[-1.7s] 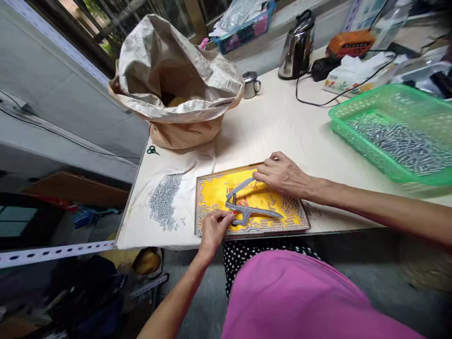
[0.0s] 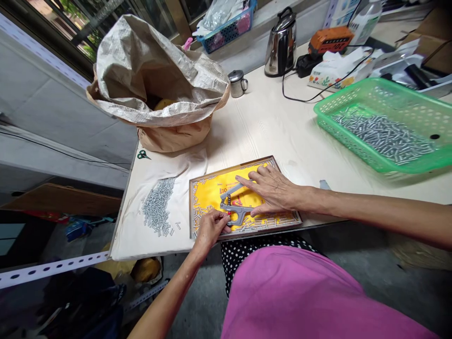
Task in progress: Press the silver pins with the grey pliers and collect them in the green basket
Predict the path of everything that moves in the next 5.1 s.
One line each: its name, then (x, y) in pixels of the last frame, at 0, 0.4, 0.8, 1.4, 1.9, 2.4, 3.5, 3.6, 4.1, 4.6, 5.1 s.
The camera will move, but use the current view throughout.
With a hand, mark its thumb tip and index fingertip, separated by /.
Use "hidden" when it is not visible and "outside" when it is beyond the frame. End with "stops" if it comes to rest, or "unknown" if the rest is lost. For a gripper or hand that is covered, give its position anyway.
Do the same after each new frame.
grey pliers: (236, 207) (237, 208) (241, 210) (240, 200) (240, 209) (242, 193) (234, 203) stops
silver pin: hidden hidden hidden hidden hidden hidden hidden hidden (187, 215) (227, 218) (229, 218)
left hand: (232, 216)/(229, 220) (229, 217)/(228, 222) (241, 210)/(239, 186) (241, 202)/(239, 196) (238, 188)/(238, 177) (178, 217)/(181, 219) (175, 226)/(178, 228) (175, 226)/(179, 229) (188, 220)/(190, 218) (229, 215)/(227, 220) (230, 217)/(230, 222)
right hand: (249, 215)/(239, 179) (255, 210)/(244, 182) (247, 209)/(236, 188) (248, 194)/(248, 198) (257, 199)/(255, 203) (268, 193)/(272, 196) (256, 196)/(257, 200) (255, 198)/(257, 200) (252, 198)/(255, 202) stops

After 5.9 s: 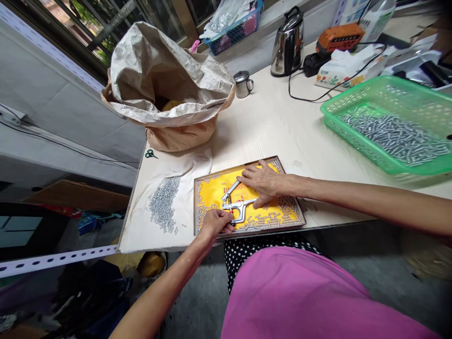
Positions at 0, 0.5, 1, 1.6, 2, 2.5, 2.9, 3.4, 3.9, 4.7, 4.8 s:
grey pliers: (237, 203) (239, 203) (245, 192) (246, 184) (247, 194) (242, 201) (237, 203) stops
silver pin: hidden hidden hidden hidden hidden (190, 219) (228, 211) (231, 210) (231, 213) (231, 212) hidden
left hand: (234, 216)/(233, 219) (240, 209)/(234, 195) (243, 195)/(242, 191) (254, 203)/(254, 202) (183, 223)/(186, 223) (191, 221)/(193, 220) (229, 210)/(229, 213) (233, 210)/(230, 213) (234, 210)/(231, 214) (232, 210)/(230, 214) (231, 211)/(226, 206)
right hand: (251, 203)/(242, 182) (250, 203)/(246, 189) (252, 187)/(252, 191) (259, 171)/(265, 172) (267, 171)/(274, 171) (260, 176)/(266, 175) (251, 177)/(259, 175) (246, 173)/(252, 172) (253, 217)/(242, 177) (256, 202)/(243, 180) (254, 199)/(241, 181)

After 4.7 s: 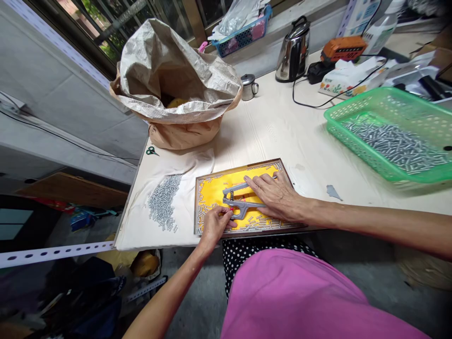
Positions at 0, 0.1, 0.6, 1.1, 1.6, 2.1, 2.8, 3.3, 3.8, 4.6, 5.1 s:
grey pliers: (240, 203) (239, 203) (240, 197) (246, 190) (256, 194) (248, 203) (244, 207) (241, 209) (243, 211) (242, 209) (245, 197)
silver pin: hidden hidden hidden hidden hidden (177, 231) (184, 221) (233, 215) (234, 219) (233, 217) hidden
left hand: (233, 210)/(231, 215) (233, 211)/(228, 206) (238, 200)/(238, 185) (247, 200)/(249, 190) (206, 207)/(206, 205) (175, 233)/(175, 235) (186, 224)/(187, 222) (236, 215)/(232, 218) (235, 217)/(233, 219) (233, 216)/(230, 211) (243, 202)/(242, 189)
right hand: (258, 202)/(246, 180) (256, 200)/(244, 181) (251, 191)/(243, 187) (253, 202)/(252, 180) (276, 170)/(282, 169) (267, 178)/(271, 177) (256, 179)/(263, 176) (250, 181)/(256, 177) (253, 220)/(247, 182) (260, 208)/(250, 188) (256, 192)/(248, 191)

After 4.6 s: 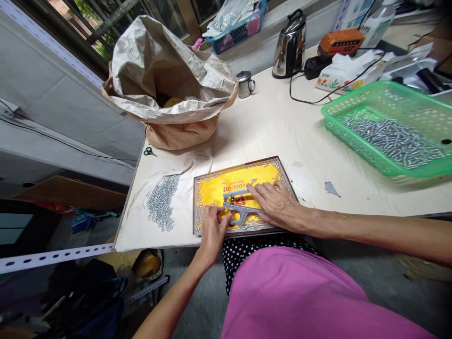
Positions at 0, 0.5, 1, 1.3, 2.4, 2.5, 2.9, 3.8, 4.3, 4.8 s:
grey pliers: (240, 207) (243, 195) (244, 188) (245, 183) (244, 202) (243, 202) (241, 205) (240, 205) (239, 204) (241, 207)
silver pin: hidden hidden hidden hidden (162, 229) (162, 229) (202, 210) (231, 213) stops
left hand: (231, 214)/(228, 210) (241, 200)/(240, 188) (249, 201)/(254, 193) (245, 201)/(247, 194) (161, 230)/(162, 230) (160, 230)/(161, 229) (202, 213)/(202, 212) (232, 212)/(231, 215) stops
right hand: (258, 206)/(247, 186) (254, 191)/(246, 189) (254, 182)/(255, 174) (262, 167)/(269, 168) (259, 178)/(266, 178) (259, 178)/(266, 178) (255, 179)/(262, 179) (253, 176)/(252, 175) (248, 180)/(250, 176) (255, 215)/(245, 179)

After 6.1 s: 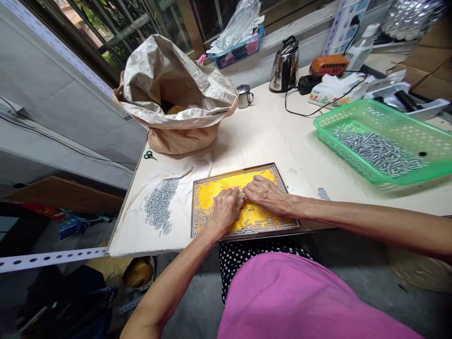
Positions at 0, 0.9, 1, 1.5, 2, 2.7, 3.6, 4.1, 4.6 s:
grey pliers: (242, 196) (256, 194) (257, 202) (246, 203) (239, 204) (242, 205) stops
silver pin: hidden hidden hidden (161, 229) (229, 212) (232, 213) (231, 214) stops
left hand: (240, 201)/(238, 190) (164, 222)/(166, 222) (158, 232)/(160, 233) (162, 229)/(162, 228) (231, 211)/(229, 213) (232, 212)/(232, 214) (231, 214)/(230, 219) stops
right hand: (250, 191)/(249, 195) (274, 175)/(279, 172) (270, 178)/(275, 175) (257, 178)/(263, 175) (247, 178)/(253, 175) (255, 178)/(253, 180) (252, 180)/(250, 180) (252, 184)/(251, 182) (251, 220)/(242, 183)

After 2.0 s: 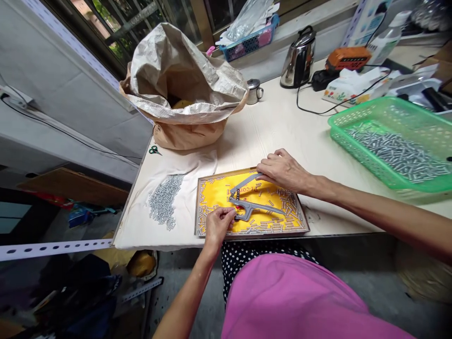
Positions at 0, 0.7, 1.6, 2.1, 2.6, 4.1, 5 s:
left hand: (237, 211)/(235, 212) (237, 211)/(237, 214) (236, 213)/(236, 218) (237, 214)/(236, 217) (237, 214)/(236, 219) (249, 203)/(252, 188) (159, 229)/(163, 226)
right hand: (256, 177)/(262, 175) (264, 178)/(262, 179) (260, 179)/(258, 179) (260, 184)/(259, 181) (258, 220)/(250, 182) (256, 205)/(256, 188) (277, 184)/(280, 184)

